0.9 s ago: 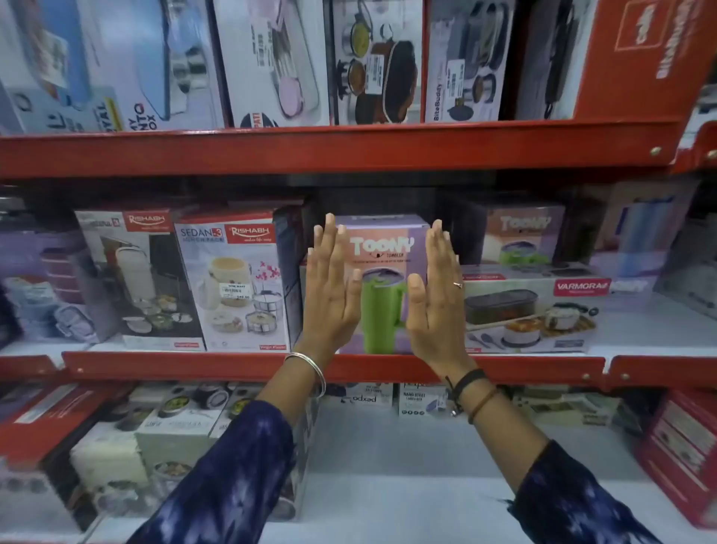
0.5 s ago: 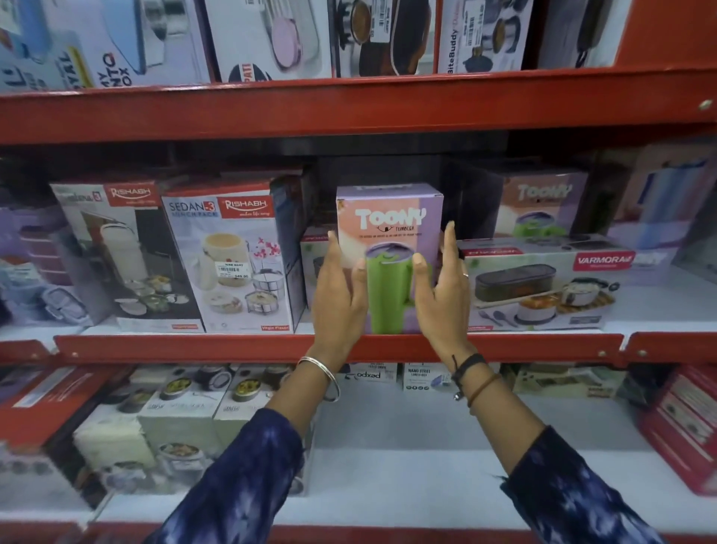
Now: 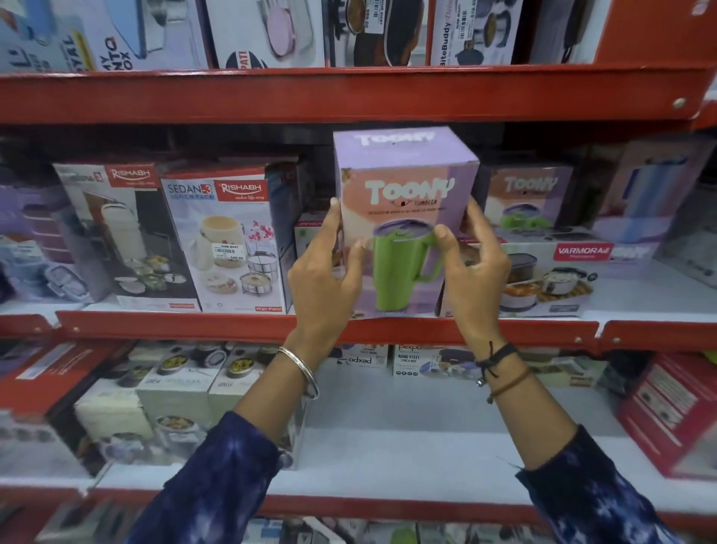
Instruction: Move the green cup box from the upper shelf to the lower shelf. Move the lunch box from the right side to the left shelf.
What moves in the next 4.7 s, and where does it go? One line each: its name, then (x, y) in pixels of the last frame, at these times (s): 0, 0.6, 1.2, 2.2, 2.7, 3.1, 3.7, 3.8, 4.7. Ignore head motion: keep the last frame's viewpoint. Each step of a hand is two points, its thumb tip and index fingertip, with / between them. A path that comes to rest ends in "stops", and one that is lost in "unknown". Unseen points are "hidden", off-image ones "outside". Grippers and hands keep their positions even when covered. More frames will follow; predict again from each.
purple Toony green tumbler box: (401, 224) (465, 375) (458, 423) (457, 429) stops
white Varmora lunch box carton: (543, 275) (543, 275) (543, 275) (524, 272) (515, 252) (461, 313) (419, 288) (404, 268) (365, 274)
left hand: (363, 238)/(334, 201) (438, 398)/(409, 357) (431, 443)/(417, 408) (461, 278)/(445, 263) (433, 268)/(415, 240) (378, 321)/(352, 293) (353, 309)/(312, 279) (347, 291)/(299, 259) (348, 306)/(322, 266)
right hand: (439, 225)/(467, 195) (507, 382)/(514, 357) (485, 434)/(499, 410) (579, 271)/(607, 264) (604, 270)/(617, 253) (546, 321)/(557, 297) (501, 300)/(521, 275) (477, 285)/(502, 258) (416, 293)/(440, 251)

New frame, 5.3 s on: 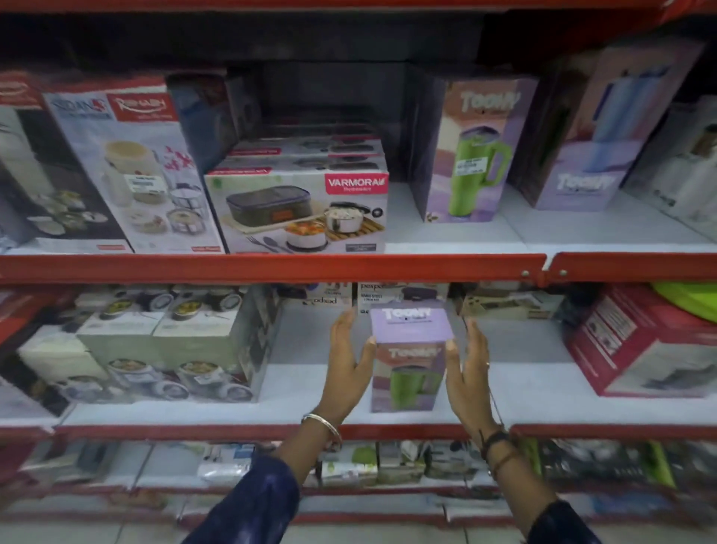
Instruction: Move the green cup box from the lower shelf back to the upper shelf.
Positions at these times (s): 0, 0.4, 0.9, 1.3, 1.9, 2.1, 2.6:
purple Toony green tumbler box: (409, 359) (416, 357) (419, 332) (422, 329) (518, 144) (510, 161) (490, 174)
left hand: (375, 338)/(356, 309) (386, 374)/(377, 346) (377, 314)/(369, 298) (379, 302)/(372, 287) (465, 162)/(441, 129) (466, 158)/(451, 132) (468, 196)/(465, 134)
right hand: (452, 342)/(464, 318) (447, 367)/(443, 350) (471, 308)/(464, 297) (482, 305)/(469, 294) (536, 180)/(586, 138) (518, 182)/(571, 141) (504, 189)/(545, 132)

